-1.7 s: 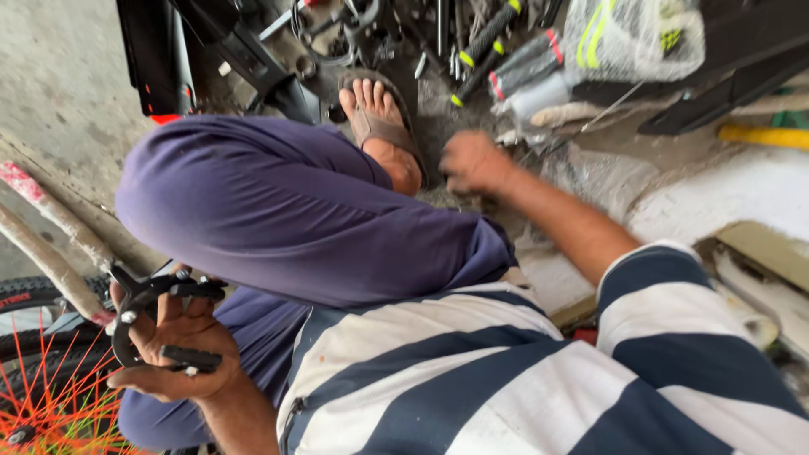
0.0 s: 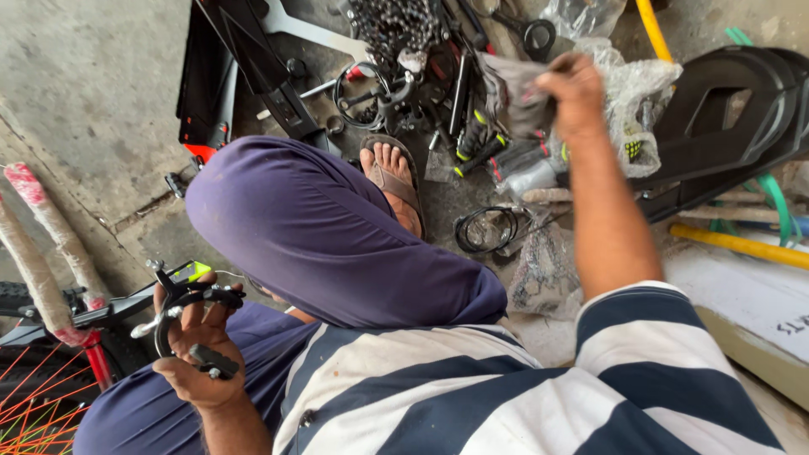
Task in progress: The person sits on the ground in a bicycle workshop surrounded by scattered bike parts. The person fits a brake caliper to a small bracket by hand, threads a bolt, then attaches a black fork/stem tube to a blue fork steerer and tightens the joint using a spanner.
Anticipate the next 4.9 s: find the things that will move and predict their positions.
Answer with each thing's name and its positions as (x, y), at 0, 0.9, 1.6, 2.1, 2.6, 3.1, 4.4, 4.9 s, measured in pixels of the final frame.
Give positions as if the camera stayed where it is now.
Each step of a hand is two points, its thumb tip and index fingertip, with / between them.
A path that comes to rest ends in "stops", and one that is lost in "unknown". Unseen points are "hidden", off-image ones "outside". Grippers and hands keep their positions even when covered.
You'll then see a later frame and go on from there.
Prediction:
black brake caliper: (183, 310) (183, 302) (183, 303) (181, 303) (173, 310) (155, 320) (14, 398) (4, 439)
grey cloth rag: (512, 95) (544, 93) (595, 69) (590, 27) stops
left hand: (154, 368)/(161, 281) (150, 366)/(158, 277) (153, 362)/(165, 281) (157, 361)/(158, 275) (156, 360)/(153, 280) (138, 365)/(139, 290) outside/(8, 376) unknown
right hand: (539, 75)/(551, 58) (761, 40)/(763, 10) (618, 52)/(641, 34) (500, 171)/(505, 140) (443, 126)/(451, 110) (377, 28)/outside (380, 80)/(378, 64) unknown

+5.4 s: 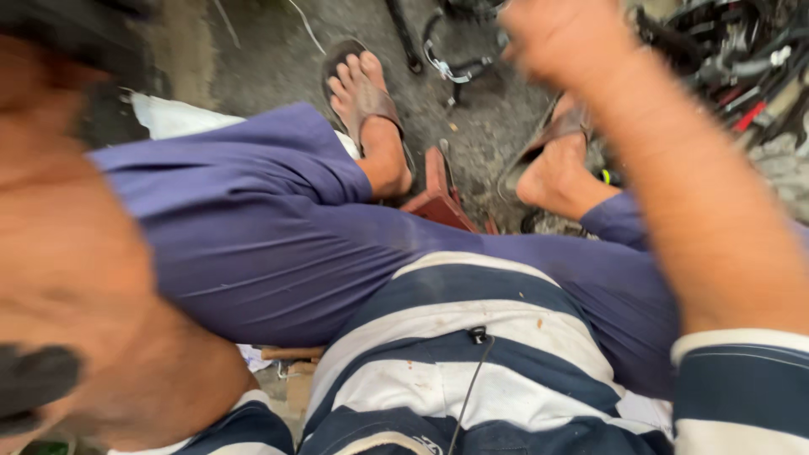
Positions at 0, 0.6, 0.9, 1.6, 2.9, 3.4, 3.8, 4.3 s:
black brake caliper: (44, 190) hidden hidden hidden outside outside (216, 6) (190, 1)
right hand: (494, 72)/(504, 44) outside outside outside (772, 294)/(798, 282) (535, 266)/(512, 256) (531, 250)/(532, 244) (580, 258)/(587, 251)

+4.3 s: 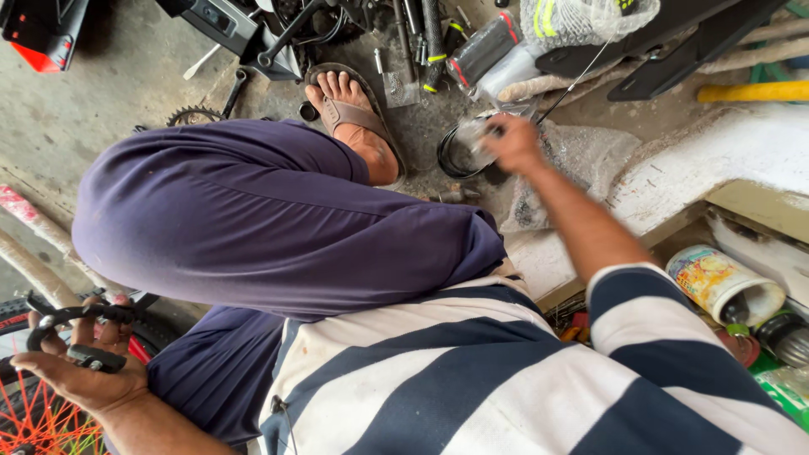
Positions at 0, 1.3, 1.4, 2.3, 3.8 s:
black brake caliper: (73, 329) (75, 314) (75, 317) (60, 311) (71, 294)
small clear plastic packet: (474, 135) (446, 121) (445, 112) (428, 59) hidden
left hand: (30, 369)/(42, 317) (41, 342)/(52, 309) (44, 341)/(54, 306) (35, 326)/(43, 293) (49, 286)/(59, 271)
right hand: (478, 139)/(481, 128) (448, 116)/(436, 109) (445, 101)/(435, 103) (403, 36)/(391, 34) (334, 25)/(356, 48)

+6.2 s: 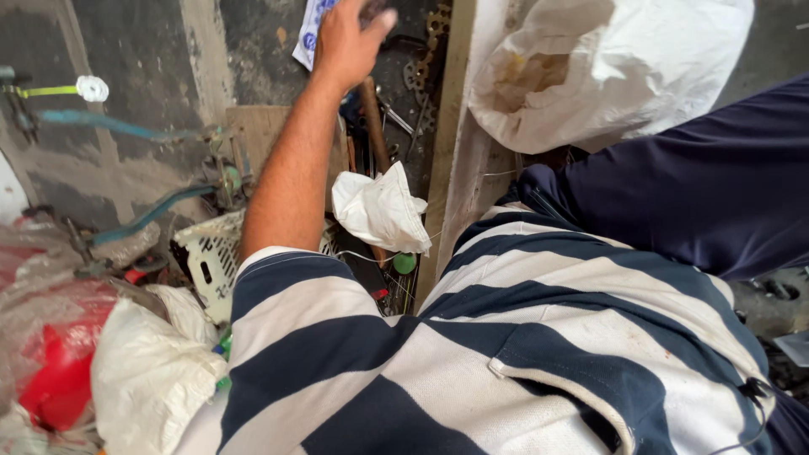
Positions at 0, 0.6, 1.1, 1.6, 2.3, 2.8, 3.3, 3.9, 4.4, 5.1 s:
black brake caliper: hidden hidden hidden hidden hidden hidden (771, 233) outside outside outside
silver socket spanner: hidden (343, 116) (343, 120) (329, 81) (301, 0) outside outside outside outside outside
wooden-handled hammer: (374, 124) (385, 120) (416, 122) (416, 122) (416, 122) hidden hidden hidden hidden hidden
left hand: (398, 20)/(385, 4) (409, 163)/(396, 150) (343, 132)/(328, 131) (343, 98)/(323, 89) (321, 27)/(316, 9) outside outside outside outside outside

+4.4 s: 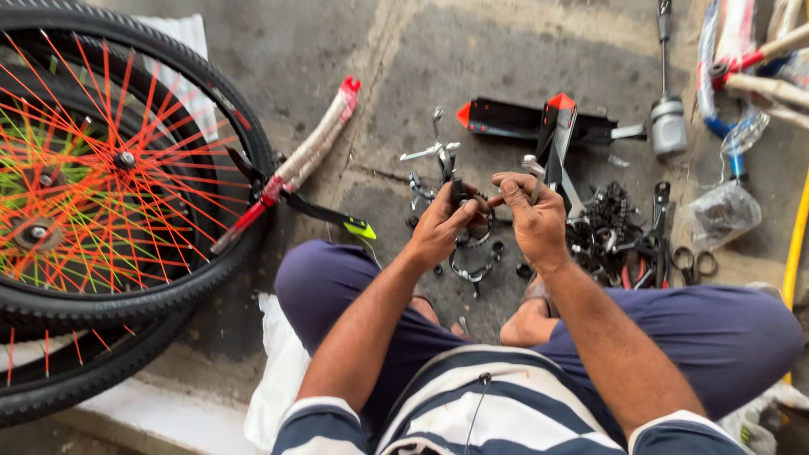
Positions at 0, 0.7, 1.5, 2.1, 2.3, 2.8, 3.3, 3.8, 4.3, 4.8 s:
black brake caliper: (451, 177) (497, 197) (488, 210) (498, 221) (498, 222) (500, 229) (495, 212) (493, 260) (487, 234) (487, 237)
silver socket spanner: (535, 177) (530, 199) (536, 236) (534, 238) (538, 241) (579, 221) (552, 252) (530, 259) (536, 249) (520, 257)
left hand: (472, 204)/(477, 196) (500, 244)/(505, 224) (480, 215)/(480, 228) (485, 225)/(487, 246) (485, 224)/(486, 245) (492, 234)/(488, 251) (459, 211)/(475, 233) (507, 291)/(510, 228) (499, 254)/(491, 221) (496, 258)/(490, 226)
right hand: (507, 185)/(498, 182) (541, 196)/(517, 195) (517, 243)/(524, 234) (507, 243)/(513, 235) (511, 244)/(517, 238) (508, 249)/(520, 237) (538, 237)/(521, 236) (513, 277)/(508, 256) (523, 251)/(526, 248) (510, 260)/(509, 263)

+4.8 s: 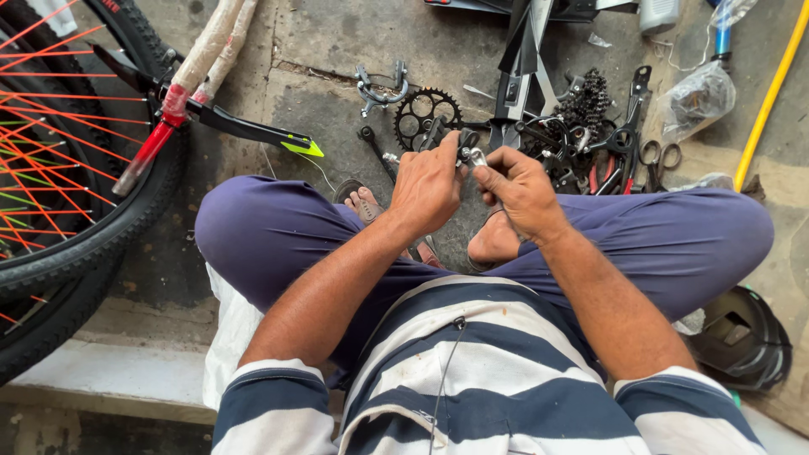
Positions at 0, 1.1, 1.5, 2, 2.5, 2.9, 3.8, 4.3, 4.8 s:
black brake caliper: (453, 145) (448, 185) (450, 191) (475, 149) (434, 152) (442, 155) (440, 130) (450, 128) (438, 128)
silver socket spanner: (490, 167) (528, 191) (529, 193) (521, 157) (488, 167) (491, 167) (556, 67) (568, 89) (545, 130)
left hand: (463, 170)/(456, 132) (451, 210)/(460, 186) (459, 203)/(475, 169) (472, 150)/(479, 127) (430, 128)/(447, 122) (430, 125)/(453, 122) (456, 126)/(463, 116) (461, 125)/(463, 116) (473, 130)/(471, 119)
right hand: (479, 172)/(478, 175) (481, 212)/(483, 195) (487, 198)/(476, 179) (498, 152)/(500, 137) (467, 163)/(457, 130) (465, 166)/(457, 141) (474, 149)/(488, 143) (482, 153)/(496, 151) (483, 158)/(495, 157)

